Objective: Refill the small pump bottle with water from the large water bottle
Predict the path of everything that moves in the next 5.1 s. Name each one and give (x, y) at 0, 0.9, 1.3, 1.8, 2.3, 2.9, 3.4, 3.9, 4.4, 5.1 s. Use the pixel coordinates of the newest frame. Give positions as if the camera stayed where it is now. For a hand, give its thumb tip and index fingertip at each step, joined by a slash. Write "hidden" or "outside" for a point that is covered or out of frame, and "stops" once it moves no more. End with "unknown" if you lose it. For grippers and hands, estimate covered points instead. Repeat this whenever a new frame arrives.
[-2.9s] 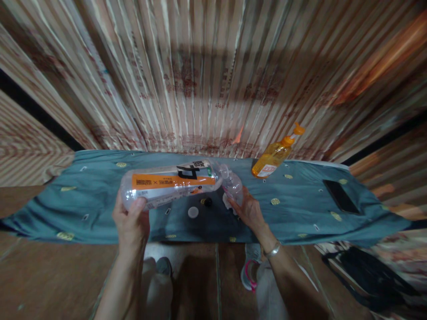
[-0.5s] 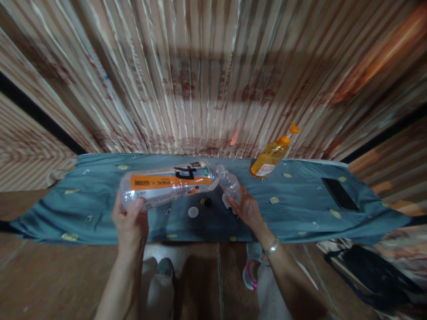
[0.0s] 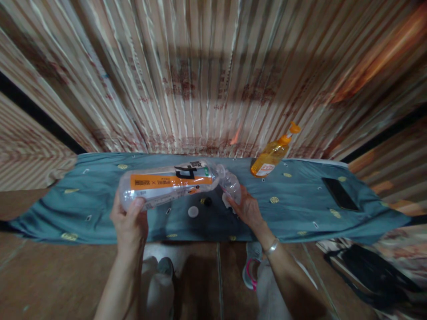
left hand: (145, 193)/(138, 182) (145, 193)/(139, 181) (145, 193)/(138, 182) (145, 194)/(137, 183) (145, 194)/(137, 183) (145, 195)/(141, 185) (144, 198)/(138, 182) (149, 197)/(136, 174) (151, 196)/(138, 173) (153, 195)/(145, 172)

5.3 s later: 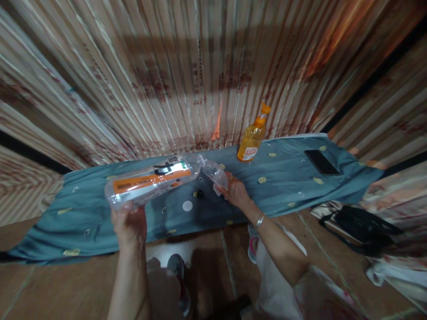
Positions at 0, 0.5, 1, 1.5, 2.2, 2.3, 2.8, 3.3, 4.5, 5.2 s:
left hand: (137, 196)/(129, 177) (135, 193)/(130, 179) (131, 195)/(128, 189) (130, 195)/(131, 188) (130, 194)/(130, 190) (130, 194)/(130, 190) (130, 195)/(128, 189) (130, 194)/(127, 188) (130, 194)/(128, 187) (131, 193)/(132, 190)

